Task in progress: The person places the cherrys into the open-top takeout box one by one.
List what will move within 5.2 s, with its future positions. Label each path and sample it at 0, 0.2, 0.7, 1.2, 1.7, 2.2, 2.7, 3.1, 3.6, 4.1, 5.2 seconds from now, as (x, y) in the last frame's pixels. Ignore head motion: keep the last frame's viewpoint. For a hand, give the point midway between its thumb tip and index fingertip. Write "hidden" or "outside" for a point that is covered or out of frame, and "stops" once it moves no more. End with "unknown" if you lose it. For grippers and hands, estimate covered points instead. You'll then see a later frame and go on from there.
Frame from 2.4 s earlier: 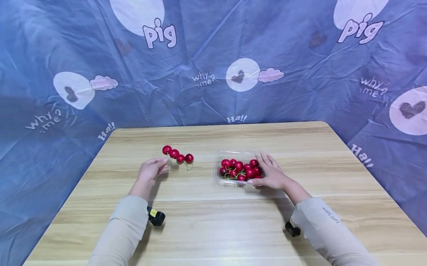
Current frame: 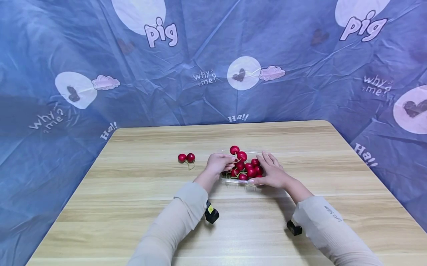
pair of red cherries: (238, 154) (240, 155) (243, 157) (246, 158) stops
left hand: (239, 159) (241, 160) (245, 163) (248, 163) (247, 162) (241, 160) (226, 158) (211, 160) (197, 163) (189, 164) (189, 167)

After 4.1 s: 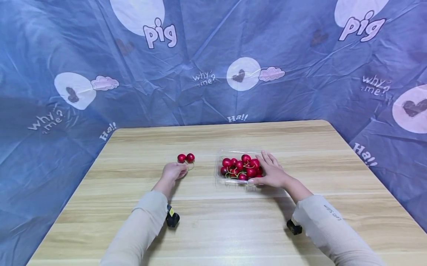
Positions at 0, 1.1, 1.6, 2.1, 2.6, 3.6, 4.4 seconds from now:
pair of red cherries: (186, 159) (188, 158) (186, 159) (188, 158) (200, 155) (223, 158) (237, 163)
left hand: (190, 168) (190, 170) (190, 168) (189, 167) (201, 165) (221, 168) (234, 172)

